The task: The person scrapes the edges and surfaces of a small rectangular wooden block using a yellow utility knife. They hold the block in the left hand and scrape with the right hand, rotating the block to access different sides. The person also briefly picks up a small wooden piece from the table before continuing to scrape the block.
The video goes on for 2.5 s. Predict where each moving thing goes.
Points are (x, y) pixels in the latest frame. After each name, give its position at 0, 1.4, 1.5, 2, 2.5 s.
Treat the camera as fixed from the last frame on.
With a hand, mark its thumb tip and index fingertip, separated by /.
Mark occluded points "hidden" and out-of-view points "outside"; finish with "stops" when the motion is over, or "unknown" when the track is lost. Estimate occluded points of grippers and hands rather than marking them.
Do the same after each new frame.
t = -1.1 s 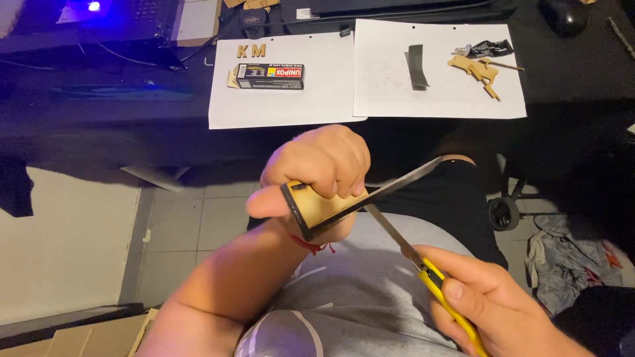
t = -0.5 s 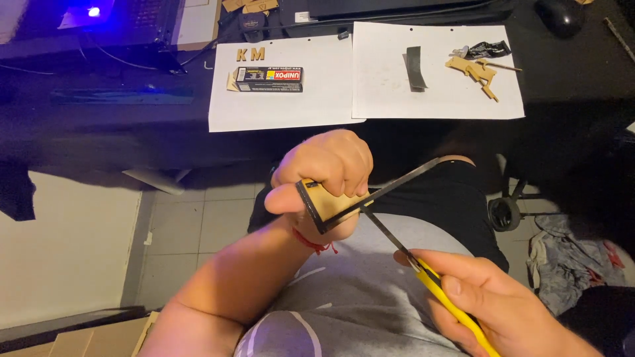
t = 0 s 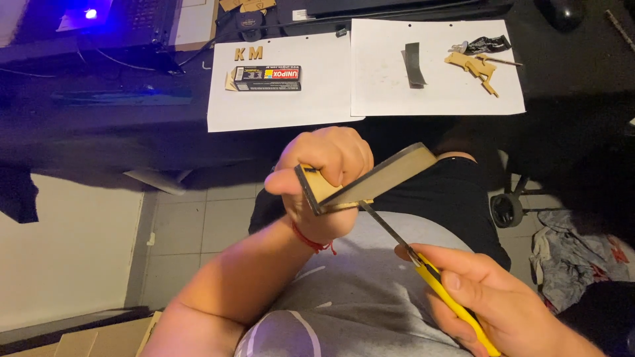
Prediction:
engraved wooden block with base: (359, 184) (414, 179) stops
yellow utility knife: (431, 277) (475, 216) (477, 217) (484, 227) (482, 227)
left hand: (273, 184)/(337, 184) (353, 118)/(388, 142) (355, 117)/(387, 142) (357, 117)/(386, 146) (359, 121)/(389, 152)
right hand: (445, 277)/(391, 253) (523, 251)/(473, 202) (528, 248)/(473, 207) (558, 265)/(479, 223) (537, 256)/(472, 219)

